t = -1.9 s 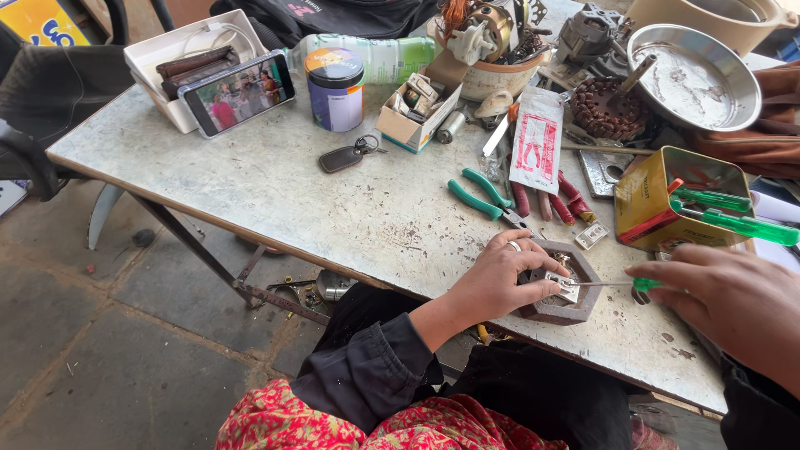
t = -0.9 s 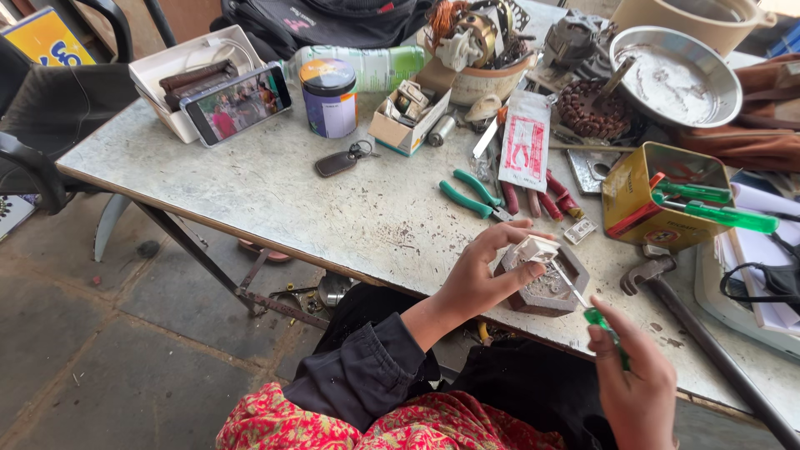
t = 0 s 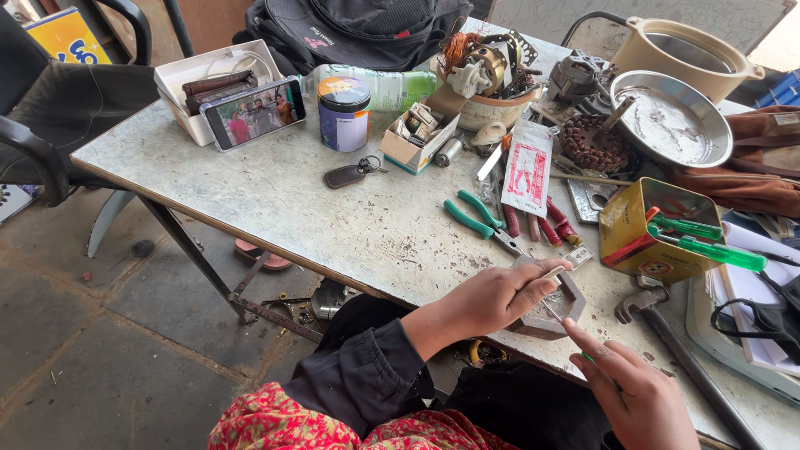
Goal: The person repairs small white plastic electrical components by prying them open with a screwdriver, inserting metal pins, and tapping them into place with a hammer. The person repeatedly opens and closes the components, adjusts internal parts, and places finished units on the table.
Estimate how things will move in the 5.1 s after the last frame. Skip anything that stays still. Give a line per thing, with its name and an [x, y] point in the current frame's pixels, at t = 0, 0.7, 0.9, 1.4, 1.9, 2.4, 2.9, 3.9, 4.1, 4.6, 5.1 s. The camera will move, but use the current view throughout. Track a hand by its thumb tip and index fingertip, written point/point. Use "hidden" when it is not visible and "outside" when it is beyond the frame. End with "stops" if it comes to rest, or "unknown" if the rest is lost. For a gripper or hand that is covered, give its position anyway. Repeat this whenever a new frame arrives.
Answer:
small white plastic switch: [550, 274] [564, 278] [536, 233] [543, 261] [550, 267] [554, 276] [556, 276] [557, 282] [556, 281] [558, 282] [562, 278]
green-handled screwdriver: [579, 344] [594, 344] [593, 341] [605, 330] [590, 314] stops
left hand: [551, 285]/[564, 260] [568, 290]/[582, 268] [540, 246]/[541, 226] [548, 280]/[550, 250] [550, 285]/[560, 246] [549, 290]/[554, 261] [550, 286]/[558, 251] [553, 297]/[551, 278] [556, 301]/[552, 282] [552, 306]/[548, 287] [546, 287]/[553, 274]
right hand: [578, 367]/[570, 322] [590, 364]/[583, 326] [588, 350]/[593, 315] [588, 313]/[593, 286] [555, 294]/[560, 283] [557, 292]/[563, 289] [560, 296]/[575, 268] [552, 300]/[576, 274] [557, 301]/[575, 274] [564, 303]/[572, 274] [557, 302]/[589, 275]

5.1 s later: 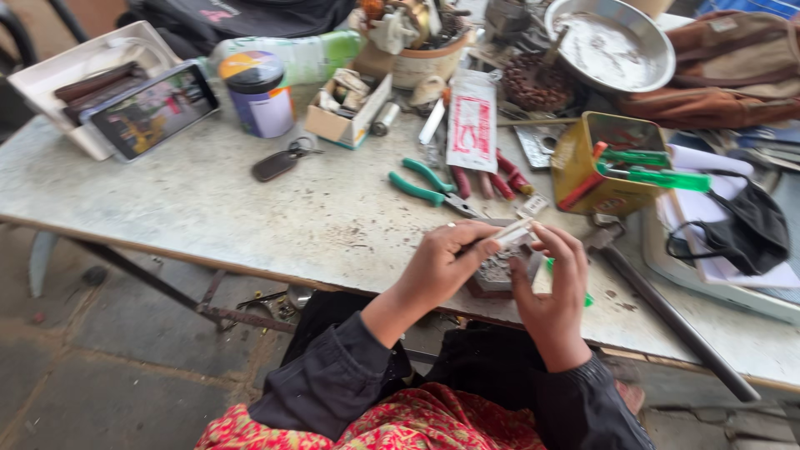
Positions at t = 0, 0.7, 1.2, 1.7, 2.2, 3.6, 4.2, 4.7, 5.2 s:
small white plastic switch: [512, 234] [510, 245] [518, 248] [514, 248] [506, 248] stops
dark metal claw hammer: [665, 310] [665, 310] [665, 310] [665, 310] [665, 310] [637, 284] [682, 298] [625, 316] [604, 301]
left hand: [497, 246]/[503, 231] [499, 252]/[498, 243] [505, 254]/[509, 234] [498, 247]/[503, 230] [503, 262]/[511, 234] [496, 263]/[499, 243] [501, 268]/[490, 248] [499, 293]/[487, 265] [500, 303]/[486, 267]
right hand: [513, 258]/[539, 226] [511, 265]/[531, 225] [510, 259]/[531, 232] [504, 262]/[524, 236] [510, 261]/[518, 236] [645, 303]/[660, 290] [695, 330]/[699, 310] [632, 344]/[638, 316] [616, 338]/[627, 299]

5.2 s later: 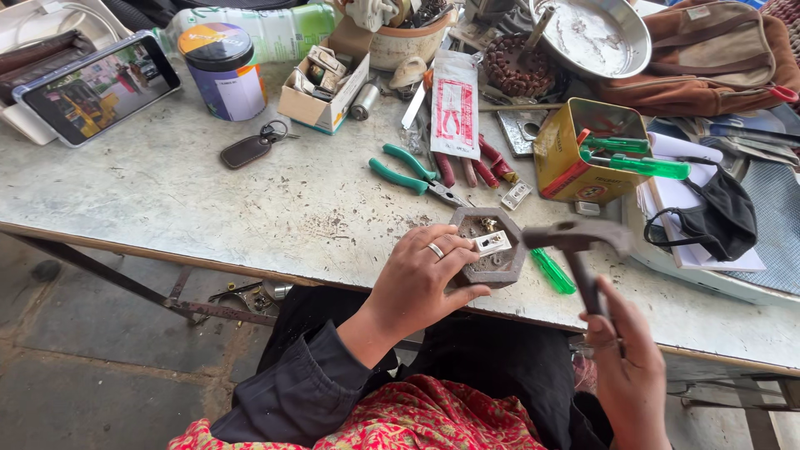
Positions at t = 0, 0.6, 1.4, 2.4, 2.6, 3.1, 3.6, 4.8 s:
small white plastic switch: [490, 244] [490, 245] [491, 247] [456, 203] [449, 217] [444, 228] [445, 214] [454, 225]
green-handled screwdriver: [544, 261] [544, 261] [544, 261] [556, 257] [565, 265] [508, 289] [497, 281] [526, 291]
dark metal claw hammer: [589, 290] [648, 269] [557, 284] [626, 291] stops
left hand: [487, 295]/[473, 258] [486, 293]/[473, 258] [485, 293]/[473, 263] [439, 197]/[456, 179] [435, 204]/[460, 191] [434, 208]/[452, 212] [450, 219]/[460, 220] [444, 219]/[473, 215]
right hand: [599, 325]/[610, 287] [624, 310]/[629, 282] [582, 312]/[578, 276] [556, 289]/[555, 268] [561, 276]/[567, 258] [508, 310]/[502, 274] [512, 306]/[501, 272] [522, 301]/[504, 268]

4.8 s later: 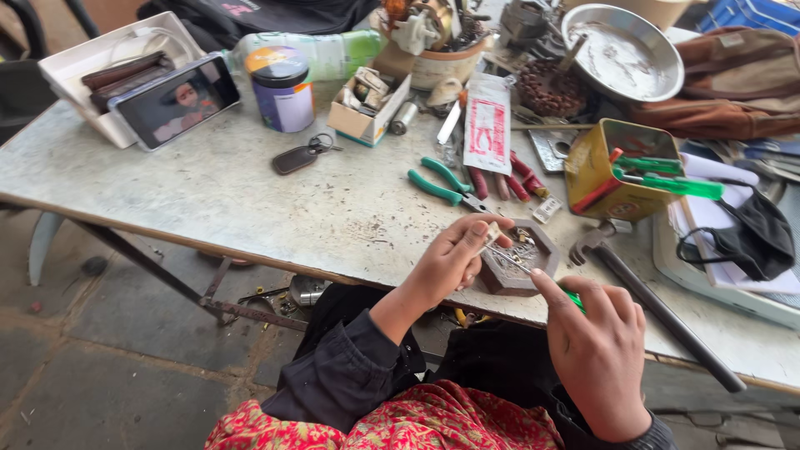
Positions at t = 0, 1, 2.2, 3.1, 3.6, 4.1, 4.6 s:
small white plastic switch: [490, 234] [494, 254] [491, 254] [485, 248] [490, 258] [483, 246] [488, 246]
green-handled screwdriver: [560, 292] [546, 296] [525, 285] [539, 298] [546, 303] [542, 302] [536, 287]
left hand: [481, 226]/[508, 225] [495, 236]/[517, 255] [496, 238]/[514, 256] [484, 227]/[510, 246] [491, 237]/[510, 259] [476, 223]/[506, 236] [496, 238]/[513, 237]
right hand: [555, 307]/[539, 273] [551, 300]/[534, 289] [536, 320]/[528, 288] [533, 311]/[530, 284] [542, 316]/[534, 292] [536, 316]/[534, 289] [530, 298]/[526, 274]

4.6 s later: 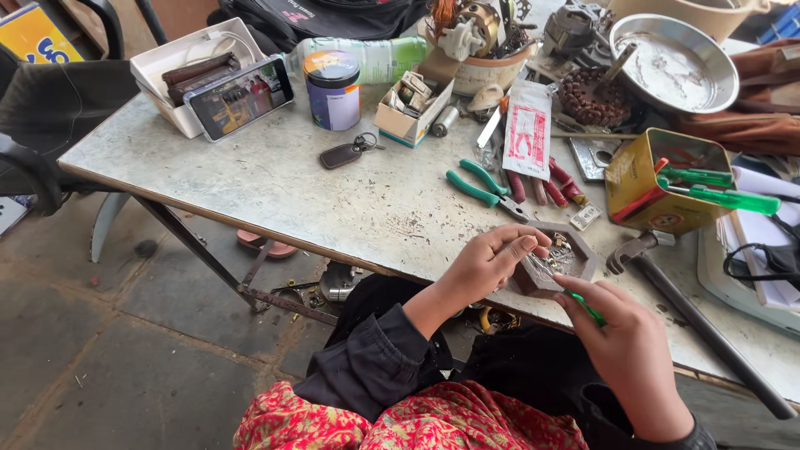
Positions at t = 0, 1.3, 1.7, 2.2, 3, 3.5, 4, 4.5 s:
small white plastic switch: [522, 250] [513, 250] [512, 251] [516, 256] [517, 248] [518, 305] [547, 329] [502, 288]
green-handled screwdriver: [570, 294] [565, 299] [566, 302] [563, 295] [550, 297] [548, 333] [536, 386] [524, 337]
left hand: [531, 243]/[548, 243] [512, 223]/[538, 248] [511, 224]/[539, 247] [517, 231]/[542, 254] [517, 230]/[539, 247] [523, 286]/[538, 307] [543, 297]/[565, 315] [485, 264]/[506, 263]
right hand: [563, 304]/[561, 280] [554, 308]/[553, 282] [563, 316]/[560, 287] [565, 313]/[560, 286] [561, 305]/[549, 286] [555, 361]/[551, 324] [538, 403]/[538, 375] [530, 350]/[528, 325]

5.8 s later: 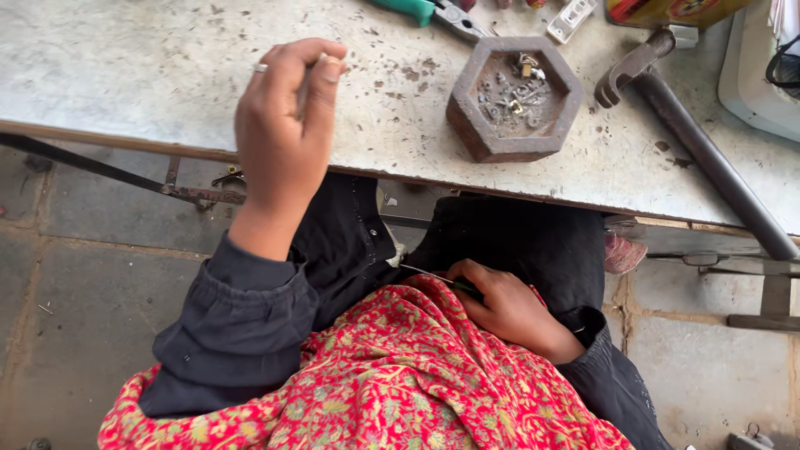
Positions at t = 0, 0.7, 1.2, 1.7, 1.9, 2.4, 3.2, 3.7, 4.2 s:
green-handled screwdriver: [455, 284] [470, 297] [460, 297] [459, 295] [459, 294] [462, 293] [455, 292] stops
left hand: [329, 59]/[334, 61] [336, 45]/[332, 27] [335, 53]/[334, 43] [338, 51]/[333, 42] [341, 49]/[336, 41] [342, 55]/[338, 44] stops
right hand: [454, 292]/[453, 275] [453, 315]/[457, 287] [445, 307]/[447, 283] [445, 308]/[444, 281] [444, 306]/[444, 281] stops

